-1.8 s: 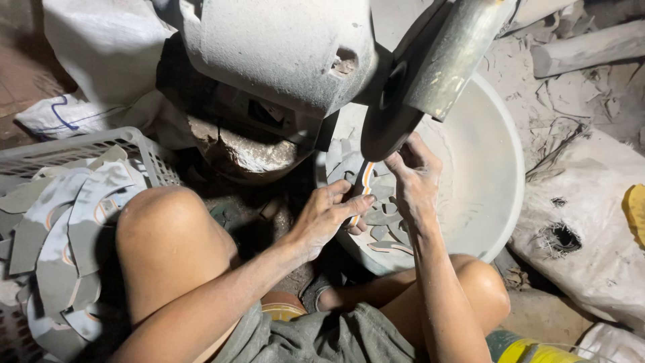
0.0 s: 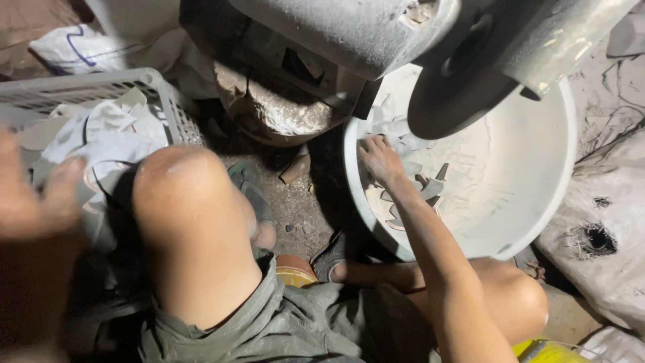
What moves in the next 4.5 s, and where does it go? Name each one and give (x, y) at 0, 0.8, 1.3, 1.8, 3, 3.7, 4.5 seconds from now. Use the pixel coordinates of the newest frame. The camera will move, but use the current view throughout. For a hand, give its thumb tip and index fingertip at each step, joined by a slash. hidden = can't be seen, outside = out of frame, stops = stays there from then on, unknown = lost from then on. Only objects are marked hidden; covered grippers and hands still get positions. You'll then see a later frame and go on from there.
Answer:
curved grey ceramic piece with orange-striped edge: (388, 139) (429, 155) (415, 139) (413, 135) (415, 163) (406, 151) (416, 144)
left hand: (82, 140)/(49, 116) (409, 189)/(399, 163) (407, 167)/(391, 153) (410, 158)/(400, 170) (406, 202)/(386, 164) (401, 190)/(372, 160) (407, 180)/(384, 147)
right hand: (372, 169)/(365, 155) (455, 147)/(460, 108) (441, 117)/(441, 100) (436, 118)/(444, 106) (432, 163)/(441, 127) (426, 142)/(428, 116) (430, 139)/(441, 109)

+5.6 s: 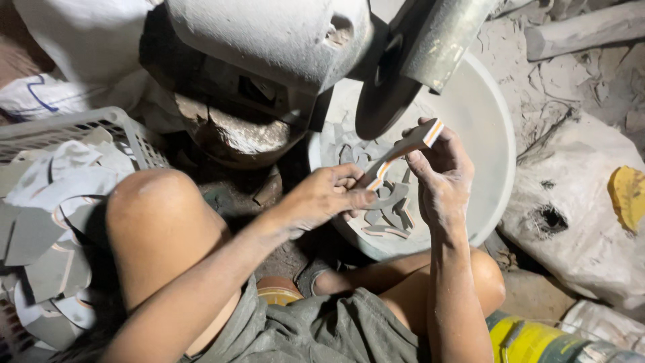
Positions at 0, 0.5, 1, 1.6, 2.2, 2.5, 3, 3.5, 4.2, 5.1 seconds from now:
curved grey ceramic piece with orange-striped edge: (396, 154) (383, 142) (383, 142) (359, 166) (383, 148) (367, 149) (344, 183) (382, 143) (360, 157) (339, 191)
left hand: (372, 198)/(372, 192) (383, 175)/(383, 170) (382, 172)/(380, 172) (354, 209)/(348, 191) (378, 190)/(364, 185) (364, 179)/(361, 170) (332, 226)/(318, 203) (371, 182)/(373, 173) (358, 195)/(353, 183) (307, 233)/(294, 197)
right hand: (410, 154)/(423, 123) (393, 127)/(407, 94) (392, 123)/(405, 92) (364, 163)/(369, 146) (391, 144)/(398, 120) (374, 130)/(382, 103) (346, 185)/(352, 164) (390, 136)/(406, 108) (378, 146)/(384, 123) (376, 199)/(379, 170)

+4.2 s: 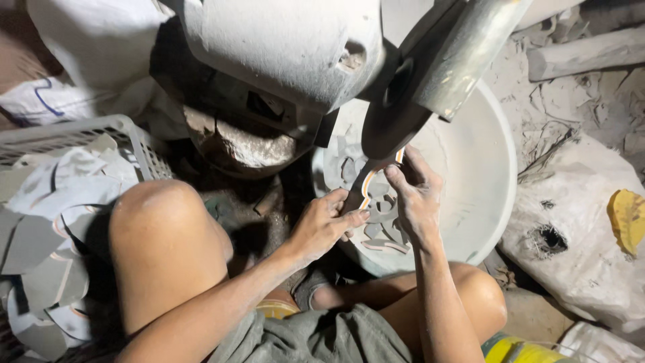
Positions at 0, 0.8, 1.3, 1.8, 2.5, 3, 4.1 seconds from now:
curved grey ceramic piece with orange-striped edge: (367, 174) (344, 206) hidden hidden (67, 209) stops
curved grey ceramic piece with orange-striped edge: hidden hidden hidden (358, 202) (406, 213) (383, 169) (373, 178)
left hand: (366, 214)/(360, 201) (314, 252)/(302, 215) unknown
right hand: (387, 167)/(393, 144) (383, 219)/(386, 189) (368, 212)/(369, 200) (343, 206)/(354, 190) (443, 197)/(434, 172) (404, 154)/(402, 136) (390, 158)/(391, 145)

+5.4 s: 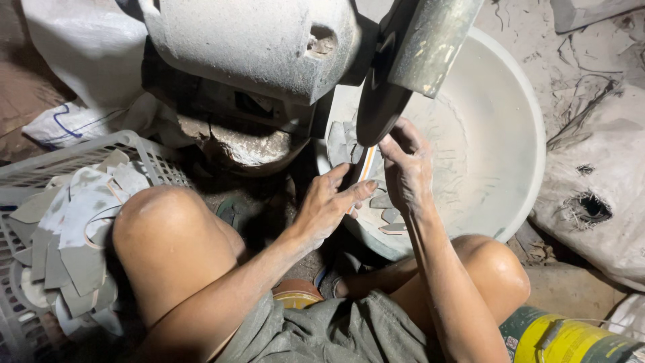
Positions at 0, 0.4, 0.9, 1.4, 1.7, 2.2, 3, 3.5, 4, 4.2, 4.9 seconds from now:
curved grey ceramic piece with orange-striped edge: (365, 163) (360, 210) (374, 172) (364, 155) (361, 163) (339, 204) (367, 152) (360, 188) (370, 209) (379, 200) (362, 162)
left hand: (373, 186)/(349, 166) (355, 259)/(347, 225) (372, 199)/(350, 170) (369, 167)/(366, 177) (360, 182)/(352, 165) (330, 245)/(324, 210) (372, 171)/(361, 169) (358, 231)/(344, 199) (358, 241)/(343, 197) (353, 216)/(351, 192) (351, 160)/(362, 167)
right hand: (379, 136)/(378, 119) (374, 207)/(376, 169) (392, 158)/(391, 125) (387, 136)/(386, 127) (373, 144)/(377, 129) (345, 209)/(356, 169) (381, 130)/(381, 103) (372, 189)/(373, 153) (394, 211)/(403, 164) (399, 196)/(410, 157) (379, 136)/(383, 107)

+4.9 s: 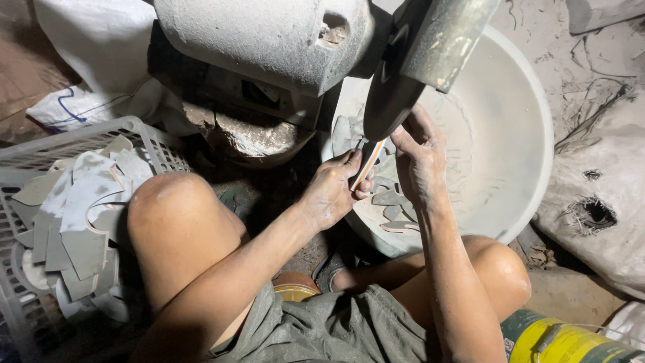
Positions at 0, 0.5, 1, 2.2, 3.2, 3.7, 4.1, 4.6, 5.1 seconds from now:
curved grey ceramic piece with orange-striped edge: (371, 156) (365, 173) (403, 179) (377, 149) (366, 179) (372, 148) (356, 177) (368, 163) (354, 189)
left hand: (360, 154)/(371, 161) (353, 174)/(365, 179) (367, 204)/(380, 199) (371, 183)/(383, 183) (363, 235)/(358, 210) (366, 194)/(371, 194) (357, 226)/(358, 211) (365, 203)/(369, 188) (351, 236)/(350, 226)
right hand: (391, 129)/(396, 99) (383, 154)/(393, 124) (415, 173)/(427, 139) (384, 129)/(400, 91) (380, 186)/(395, 152) (384, 137)/(397, 106) (375, 177)/(386, 146) (381, 145)/(388, 127) (369, 182)/(378, 150)

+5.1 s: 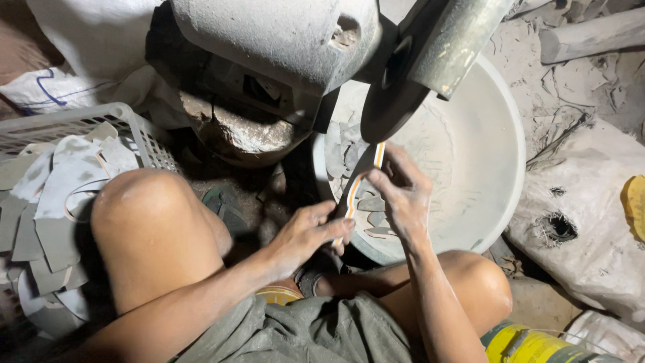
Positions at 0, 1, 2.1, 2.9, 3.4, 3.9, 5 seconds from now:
curved grey ceramic piece with orange-striped edge: (356, 184) (359, 172) (66, 243) hidden hidden hidden hidden
curved grey ceramic piece with orange-striped edge: hidden hidden hidden (367, 170) (354, 182) (374, 171) (365, 153)
left hand: (352, 228)/(348, 220) (356, 210)/(354, 203) (110, 252)/(64, 251) (131, 238)/(91, 200) (155, 241)/(120, 222) (362, 212)/(344, 165) (375, 163)/(371, 165)
right hand: (370, 177)/(380, 148) (374, 156)/(383, 133) (347, 171)/(349, 160) (357, 169)/(357, 152) (372, 161)/(371, 156) (403, 142)/(397, 141) (389, 122)/(389, 103)

